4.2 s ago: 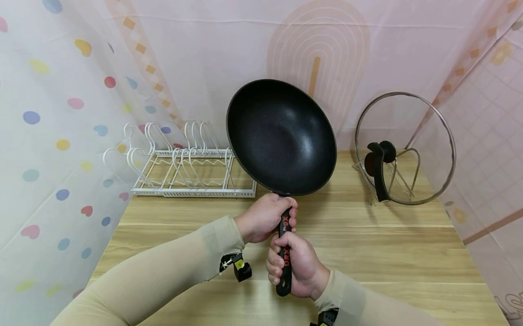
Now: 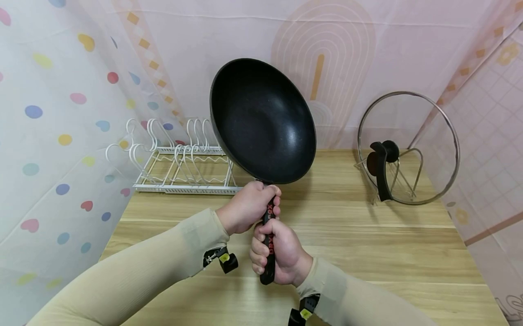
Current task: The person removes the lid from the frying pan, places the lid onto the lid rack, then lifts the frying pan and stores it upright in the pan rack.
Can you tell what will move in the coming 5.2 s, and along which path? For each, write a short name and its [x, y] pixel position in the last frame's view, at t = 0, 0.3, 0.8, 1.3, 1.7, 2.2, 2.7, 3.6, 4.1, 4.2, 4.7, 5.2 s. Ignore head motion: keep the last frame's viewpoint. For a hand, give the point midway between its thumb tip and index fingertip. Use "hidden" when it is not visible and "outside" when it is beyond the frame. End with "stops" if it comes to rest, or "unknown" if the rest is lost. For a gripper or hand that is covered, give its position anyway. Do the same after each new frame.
black frying pan: [263, 123] [261, 122] [258, 121] [255, 120] [253, 118] [250, 117] [248, 115] [242, 112] [239, 112] [238, 111] [233, 108] [229, 108]
left hand: [267, 195] [265, 195] [262, 194] [259, 194] [257, 193] [255, 192] [252, 191] [247, 188] [246, 187] [245, 187] [240, 188] [237, 187]

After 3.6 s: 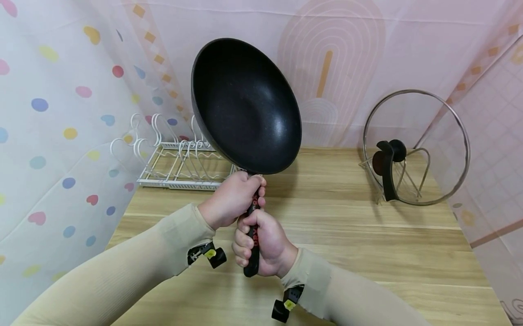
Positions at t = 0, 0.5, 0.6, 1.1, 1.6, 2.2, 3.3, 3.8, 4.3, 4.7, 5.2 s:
black frying pan: [247, 109] [244, 108] [243, 107] [238, 104] [234, 104] [229, 103] [219, 99] [213, 97] [207, 95] [203, 94] [199, 93]
left hand: [251, 185] [249, 184] [248, 184] [244, 185] [241, 185] [236, 185] [228, 183] [223, 183] [218, 183] [215, 183] [211, 182]

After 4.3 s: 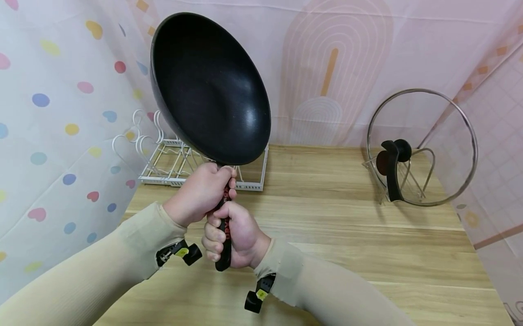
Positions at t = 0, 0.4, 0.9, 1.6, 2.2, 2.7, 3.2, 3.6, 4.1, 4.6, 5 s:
black frying pan: [211, 92] [207, 91] [202, 90] [198, 88] [192, 88] [189, 88] [186, 87] [185, 87] stops
left hand: [221, 181] [217, 181] [214, 181] [210, 180] [206, 181] [203, 181] [200, 181] [198, 181] [195, 181] stops

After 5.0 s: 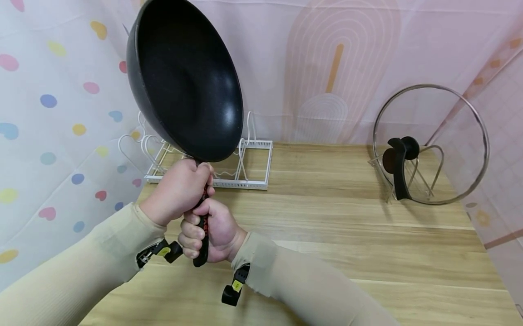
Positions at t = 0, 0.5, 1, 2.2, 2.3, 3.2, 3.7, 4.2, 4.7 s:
black frying pan: [186, 82] [191, 87] [196, 94] [208, 101] [207, 101] [213, 108] [216, 112] [218, 116] [220, 119]
left hand: [197, 178] [199, 181] [202, 183] [207, 186] [207, 187] [209, 190] [212, 192] stops
right hand: [189, 220] [191, 221] [192, 223] [192, 221] [193, 221] [195, 226] [198, 227] [201, 228] [202, 227]

